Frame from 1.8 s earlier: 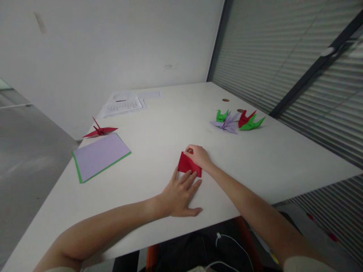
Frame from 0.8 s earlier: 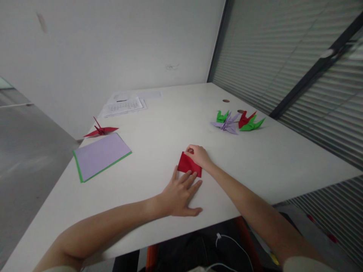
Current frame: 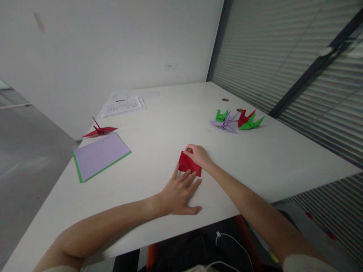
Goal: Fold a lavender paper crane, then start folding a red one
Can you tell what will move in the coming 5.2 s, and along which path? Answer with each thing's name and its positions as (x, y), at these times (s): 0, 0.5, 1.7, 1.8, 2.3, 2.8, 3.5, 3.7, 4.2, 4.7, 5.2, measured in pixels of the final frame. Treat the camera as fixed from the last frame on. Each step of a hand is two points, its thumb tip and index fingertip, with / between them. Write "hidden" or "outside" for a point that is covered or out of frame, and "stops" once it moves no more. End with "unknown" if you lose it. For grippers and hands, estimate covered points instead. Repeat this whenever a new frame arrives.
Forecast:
red origami paper: (190, 164) (189, 164) (189, 163) (189, 163) (189, 164) (189, 163) (190, 163) (190, 163) (189, 162) (189, 163) (196, 154)
left hand: (201, 210)/(202, 180) (201, 210)/(202, 180) (202, 207)/(196, 172) (202, 203)/(193, 173) (201, 203)/(200, 173) (202, 206)/(201, 174) (202, 204)/(201, 175) (202, 205)/(202, 175) (201, 204)/(202, 174) (201, 204)/(202, 175) (202, 207)/(200, 177)
right hand: (184, 152)/(185, 152) (184, 152)/(185, 152) (184, 152)/(185, 153) (184, 152)/(185, 153) (184, 152)/(185, 153) (185, 150)/(188, 151) (187, 149)/(193, 147) (194, 141)/(199, 140) (191, 143)/(196, 140) stops

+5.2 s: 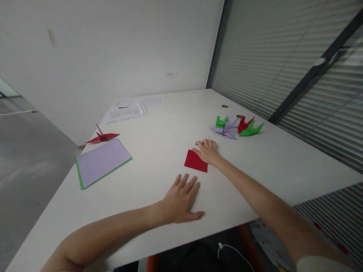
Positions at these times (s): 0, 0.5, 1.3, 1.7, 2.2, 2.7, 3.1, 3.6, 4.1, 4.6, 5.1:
red origami paper: (196, 160) (192, 166) (174, 165) (176, 166) (186, 168) (192, 173) (180, 156) (175, 159) (180, 161) stops
left hand: (203, 216)/(200, 184) (197, 201)/(194, 175) (178, 179)/(180, 176) (177, 170)/(176, 173) (165, 148)/(166, 149) (191, 203)/(194, 202) (187, 177)/(185, 165) (181, 176)/(181, 165) (189, 192)/(189, 173) (189, 189)/(188, 176) (187, 186)/(186, 177)
right hand: (192, 150)/(196, 145) (192, 144)/(196, 140) (184, 168)/(181, 166) (182, 168)/(180, 164) (187, 159)/(185, 157) (188, 161)/(185, 161) (185, 160)/(191, 163) (188, 165)/(183, 153) (192, 159)/(194, 163) (188, 154)/(190, 156) (188, 154)/(190, 155)

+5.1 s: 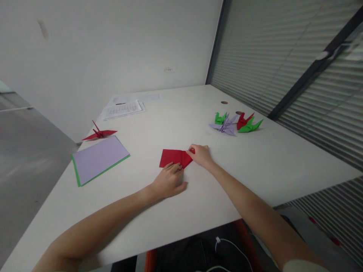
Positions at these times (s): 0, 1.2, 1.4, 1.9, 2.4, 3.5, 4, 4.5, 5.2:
left hand: (186, 183)/(185, 173) (185, 181)/(186, 171) (185, 181)/(185, 171) (172, 167)/(181, 157) (178, 175)/(186, 171) (182, 182)/(187, 172) (184, 184)/(189, 167) stops

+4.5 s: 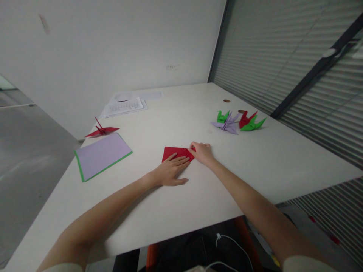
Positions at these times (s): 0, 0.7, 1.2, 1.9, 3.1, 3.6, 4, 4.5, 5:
red origami paper: (179, 155) (179, 154) (179, 154) (180, 154) (176, 155) (182, 145) (185, 156) (181, 154) (185, 154)
left hand: (187, 182)/(192, 163) (188, 183)/(192, 162) (187, 183)/(192, 163) (187, 183)/(193, 162) (186, 172)/(189, 160) (173, 141)/(166, 131) (177, 160)/(182, 157) (179, 163)/(179, 160) (181, 173)/(184, 166)
right hand: (189, 148)/(190, 149) (189, 148)/(190, 148) (190, 148)/(197, 145) (195, 170)/(188, 159) (195, 160)/(192, 161) (188, 145)/(192, 126) (189, 156)/(185, 146) (186, 165)/(184, 163) (194, 153)/(194, 156)

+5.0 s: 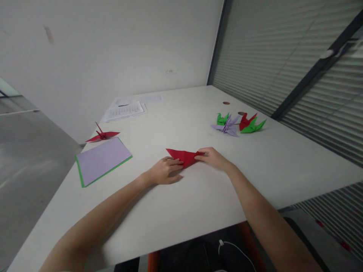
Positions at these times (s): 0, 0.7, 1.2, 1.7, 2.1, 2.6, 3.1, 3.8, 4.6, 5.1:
left hand: (181, 177)/(184, 169) (179, 179)/(185, 175) (177, 176)/(186, 174) (180, 176)/(189, 172) (180, 177)/(189, 172) (180, 178)/(190, 171) (178, 172)/(189, 164) (183, 178)/(191, 172) stops
right hand: (194, 157)/(194, 160) (191, 155)/(192, 154) (190, 155)/(192, 154) (191, 155)/(192, 154) (191, 155)/(192, 154) (191, 155)/(192, 154) (191, 155)/(191, 154) (191, 155)/(191, 154) (190, 176)/(186, 167) (191, 175)/(186, 167)

